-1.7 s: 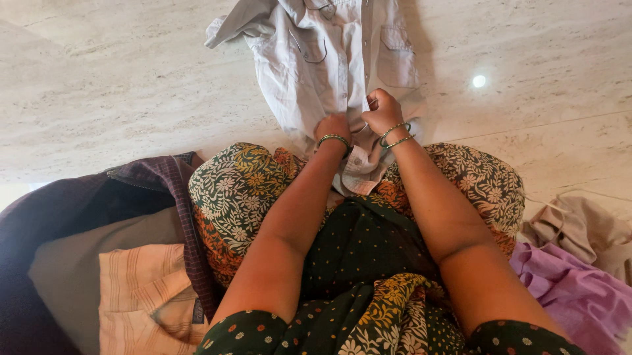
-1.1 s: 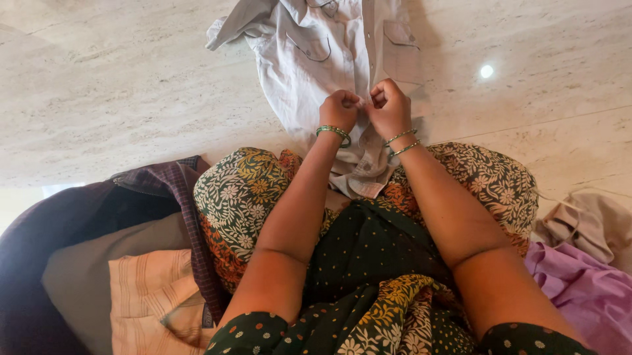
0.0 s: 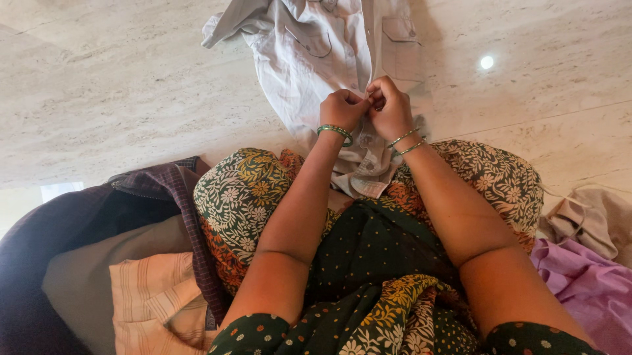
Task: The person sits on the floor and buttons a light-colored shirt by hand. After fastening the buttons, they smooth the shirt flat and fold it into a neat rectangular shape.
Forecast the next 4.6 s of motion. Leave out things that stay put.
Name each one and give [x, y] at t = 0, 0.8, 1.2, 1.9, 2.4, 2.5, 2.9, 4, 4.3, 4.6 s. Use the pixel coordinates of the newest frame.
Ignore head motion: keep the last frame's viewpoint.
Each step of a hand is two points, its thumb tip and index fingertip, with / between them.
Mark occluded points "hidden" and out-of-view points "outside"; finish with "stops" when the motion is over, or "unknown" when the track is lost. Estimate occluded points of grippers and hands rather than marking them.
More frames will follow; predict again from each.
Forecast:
light gray button-up shirt: [343, 72] [345, 76] [350, 83] [350, 82] [347, 80] stops
left hand: [367, 100]/[357, 104] [374, 122]/[365, 113] [381, 145]/[375, 136] [371, 123]/[371, 112] [369, 102]/[368, 102] [367, 92]/[366, 92] [375, 88]/[371, 87] [377, 90]/[375, 88] [376, 92]/[373, 90] [379, 94]/[371, 96]
right hand: [368, 101]/[371, 90] [371, 95]/[383, 88] [365, 106]/[378, 94] [386, 95]/[389, 93] [390, 91]/[389, 78] [394, 86]/[392, 73] [404, 93]/[403, 88] [385, 88]/[394, 75] [389, 93]/[391, 81] [382, 98]/[387, 85]

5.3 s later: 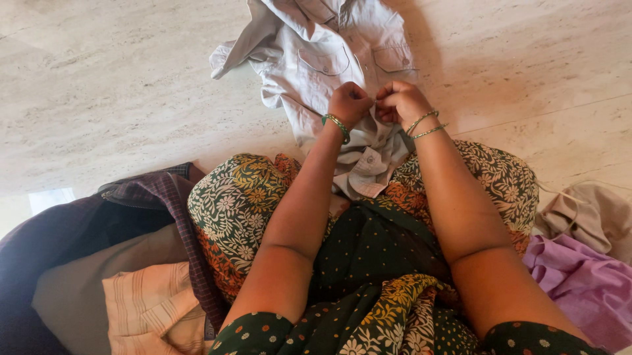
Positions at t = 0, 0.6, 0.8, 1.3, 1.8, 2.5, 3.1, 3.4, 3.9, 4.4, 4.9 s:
light gray button-up shirt: [343, 79] [350, 84] [353, 86] [351, 84] [353, 82] [348, 77] [330, 94] [326, 101] [326, 101] [324, 100] [332, 105]
left hand: [371, 100]/[363, 99] [380, 125]/[377, 115] [382, 133]/[377, 125] [376, 101]/[381, 88] [373, 106]/[376, 95] [372, 95]/[371, 91] [348, 117]/[346, 115] [344, 124]/[344, 123] [352, 122]/[347, 126] [349, 120]/[340, 126] [365, 136]/[361, 129]
right hand: [382, 101]/[382, 97] [375, 92]/[389, 86] [372, 103]/[385, 92] [390, 86]/[392, 81] [391, 87]/[395, 82] [380, 91]/[386, 85] [354, 113]/[360, 109] [355, 122]/[356, 117] [355, 122]/[355, 118] [356, 122]/[354, 116] [365, 103]/[372, 96]

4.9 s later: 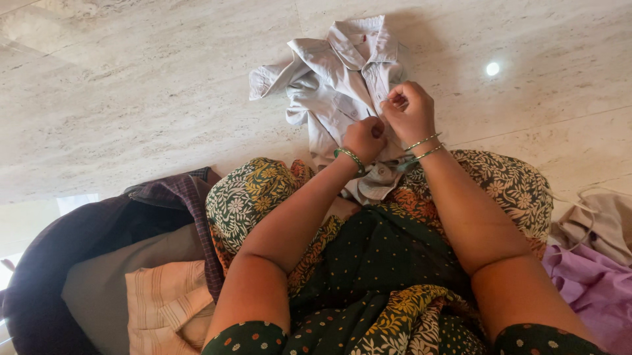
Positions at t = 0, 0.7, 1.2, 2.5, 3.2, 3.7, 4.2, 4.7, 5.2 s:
light gray button-up shirt: [351, 106] [349, 98] [354, 99] [364, 102] [365, 103] [365, 102] [365, 102] [364, 101] [356, 103]
left hand: [383, 136]/[379, 130] [373, 115]/[376, 100] [366, 119]/[369, 112] [381, 90]/[381, 85] [380, 92]/[381, 87] [384, 96]/[382, 93] [378, 98]/[370, 102] [376, 96]/[370, 100] [380, 105]/[373, 101]
right hand: [384, 104]/[392, 97] [384, 100]/[388, 99] [392, 92]/[394, 88] [396, 92]/[401, 83] [393, 93]/[397, 85] [389, 100]/[395, 93] [380, 107]/[383, 99] [385, 102]/[385, 97] [393, 98]/[394, 97]

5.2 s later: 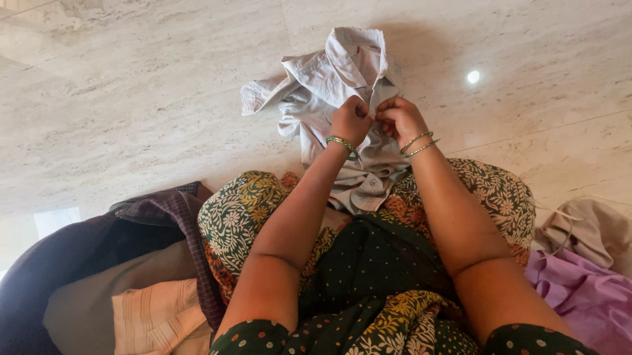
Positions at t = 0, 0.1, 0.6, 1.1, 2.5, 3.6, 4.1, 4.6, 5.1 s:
light gray button-up shirt: [348, 113] [348, 114] [348, 116] [346, 116] [347, 124] [343, 131] stops
left hand: [370, 115]/[364, 112] [370, 123]/[366, 118] [380, 134]/[374, 132] [365, 113]/[361, 113] [365, 107]/[366, 104] [356, 126]/[354, 124] [354, 124]/[350, 127] [352, 125]/[346, 127] [349, 123]/[343, 123]
right hand: [382, 109]/[383, 108] [383, 102]/[385, 106] [386, 108]/[392, 99] [378, 107]/[375, 105] [374, 101]/[377, 99] [360, 127]/[369, 106] [354, 128]/[360, 113] [355, 130]/[357, 117] [353, 131]/[353, 124]

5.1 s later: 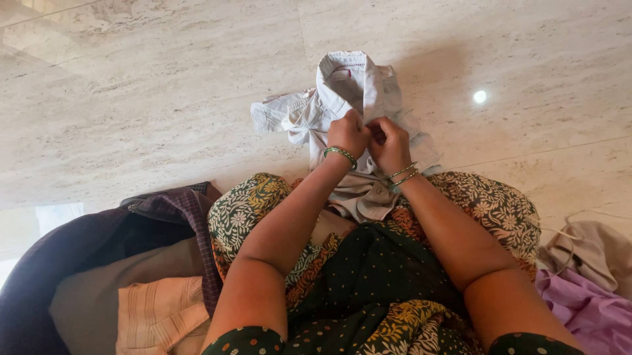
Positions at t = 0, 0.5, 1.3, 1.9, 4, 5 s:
light gray button-up shirt: [360, 133] [363, 135] [365, 114] [344, 89] [360, 109] [383, 82]
left hand: [363, 126]/[358, 125] [370, 128]/[369, 112] [369, 121]/[358, 85] [324, 89]/[299, 63] [309, 64]/[291, 38] [312, 159]/[301, 141]
right hand: [368, 133]/[369, 127] [378, 129]/[379, 127] [347, 169]/[348, 151] [379, 157]/[375, 145] [494, 67]/[499, 59] [545, 117]/[576, 102]

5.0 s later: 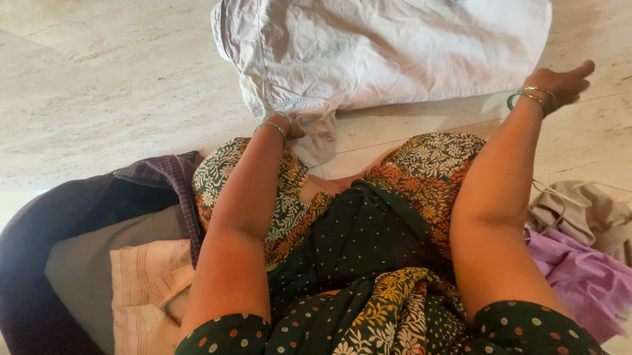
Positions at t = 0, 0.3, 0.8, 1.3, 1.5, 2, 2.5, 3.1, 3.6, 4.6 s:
light gray button-up shirt: [380, 47] [367, 49] [375, 43] [376, 33] [376, 34] [373, 36] [384, 46] [382, 34] [385, 30] [382, 14]
left hand: [305, 132]/[294, 114] [306, 134]/[295, 120] [310, 122]/[292, 96] [310, 126]/[291, 98] [311, 129]/[291, 97] [312, 129]/[291, 96] [329, 132]/[316, 107] [323, 103]/[300, 82] unknown
right hand: [552, 81]/[586, 64] [479, 55]/[493, 46] [414, 85]/[430, 62] [413, 86]/[428, 59] [411, 84]/[428, 55] [416, 82]/[430, 53] [445, 88]/[465, 71] [351, 82]/[350, 57] [475, 39]/[493, 20] outside

